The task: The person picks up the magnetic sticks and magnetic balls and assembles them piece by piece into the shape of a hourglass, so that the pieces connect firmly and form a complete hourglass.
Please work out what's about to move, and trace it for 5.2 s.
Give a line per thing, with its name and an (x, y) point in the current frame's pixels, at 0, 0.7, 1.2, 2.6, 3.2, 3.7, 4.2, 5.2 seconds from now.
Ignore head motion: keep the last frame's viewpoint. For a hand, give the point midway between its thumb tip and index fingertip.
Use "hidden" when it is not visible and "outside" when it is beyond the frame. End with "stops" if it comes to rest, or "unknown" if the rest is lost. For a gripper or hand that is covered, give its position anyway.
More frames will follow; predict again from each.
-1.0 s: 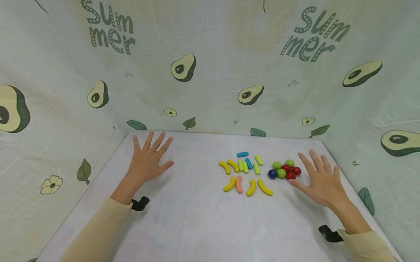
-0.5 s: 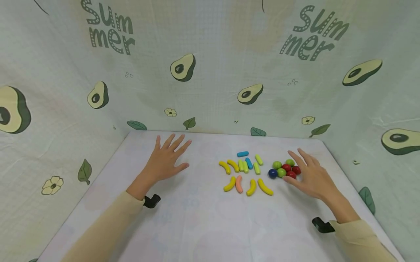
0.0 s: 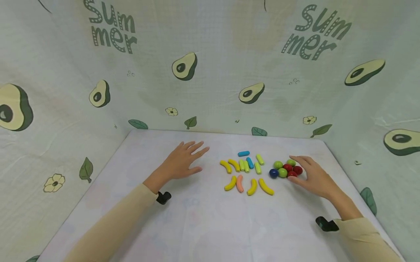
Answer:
yellow curved magnetic stick: (226, 166) (226, 166) (226, 166) (226, 168) (211, 166) (197, 168) stops
red magnetic ball: (292, 175) (292, 175) (292, 175) (292, 175) (292, 175) (291, 175) (291, 175) (244, 162)
left hand: (206, 160) (221, 166) (226, 168) (227, 171) (214, 168) (199, 171) stops
right hand: (293, 170) (294, 175) (294, 178) (294, 178) (294, 179) (294, 179) (294, 179) (245, 164)

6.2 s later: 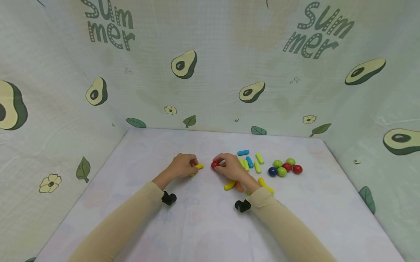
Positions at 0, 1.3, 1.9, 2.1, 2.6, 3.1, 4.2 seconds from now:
left hand: (198, 170) (200, 170) (203, 170) (205, 169) stops
right hand: (215, 166) (209, 165) (210, 165) (210, 165) (211, 166) (228, 172) (228, 184)

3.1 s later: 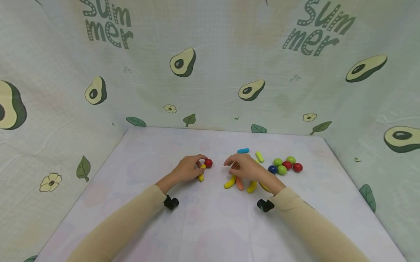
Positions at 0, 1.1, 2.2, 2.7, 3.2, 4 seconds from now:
yellow curved magnetic stick: (231, 183) (228, 180) (225, 169) (221, 163) (219, 163) (216, 163)
right hand: (228, 171) (228, 183) (225, 170) (222, 163) (220, 162) (218, 163)

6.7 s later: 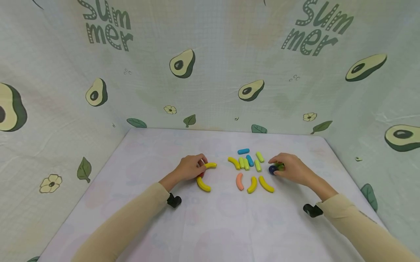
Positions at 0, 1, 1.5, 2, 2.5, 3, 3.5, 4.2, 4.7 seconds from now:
yellow curved magnetic stick: (203, 186) (203, 185) (203, 185) (203, 186) (203, 186) (203, 186) (206, 188) (212, 190) (211, 190)
dark blue magnetic ball: (272, 170) (270, 168) (249, 163) (229, 165) (221, 167) (219, 166) (217, 165) stops
right hand: (274, 170) (271, 171) (251, 166) (229, 167) (221, 168) (219, 168) stops

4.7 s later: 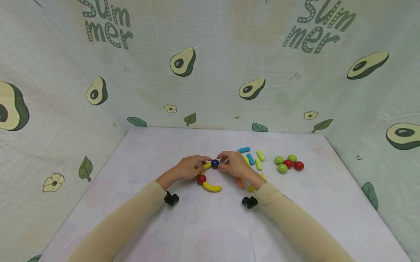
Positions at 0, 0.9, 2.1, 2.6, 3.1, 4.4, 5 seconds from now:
yellow curved magnetic stick: (212, 188) (212, 188) (212, 188) (212, 188) (212, 188) (221, 189) (223, 190)
red magnetic ball: (201, 179) (202, 179) (202, 179) (201, 179) (202, 179) (207, 185) (209, 189)
yellow curved magnetic stick: (205, 167) (206, 167) (206, 167) (206, 167) (206, 167) (203, 175) (203, 180)
dark blue magnetic ball: (215, 164) (215, 164) (215, 164) (215, 164) (215, 164) (210, 166) (208, 168)
pink curved magnetic stick: (240, 183) (240, 183) (235, 178) (231, 169) (228, 165) (222, 164) (219, 165)
right hand: (219, 164) (243, 175) (237, 181) (232, 171) (229, 166) (225, 167) (223, 168)

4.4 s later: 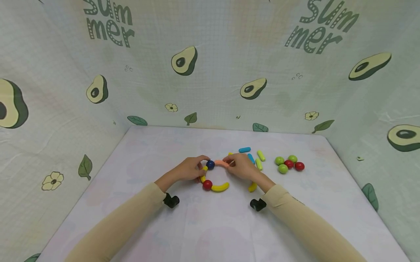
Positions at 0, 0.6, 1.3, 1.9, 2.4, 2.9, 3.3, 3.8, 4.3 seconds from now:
yellow curved magnetic stick: (203, 175) (203, 180) stops
green magnetic ball: (283, 169) (283, 169) (283, 169) (283, 169) (283, 169) (281, 171) (276, 170) (247, 168) (230, 170)
right hand: (226, 167) (224, 167) (221, 168) (246, 167) (283, 169) (284, 173) (277, 172) (248, 171) (230, 173)

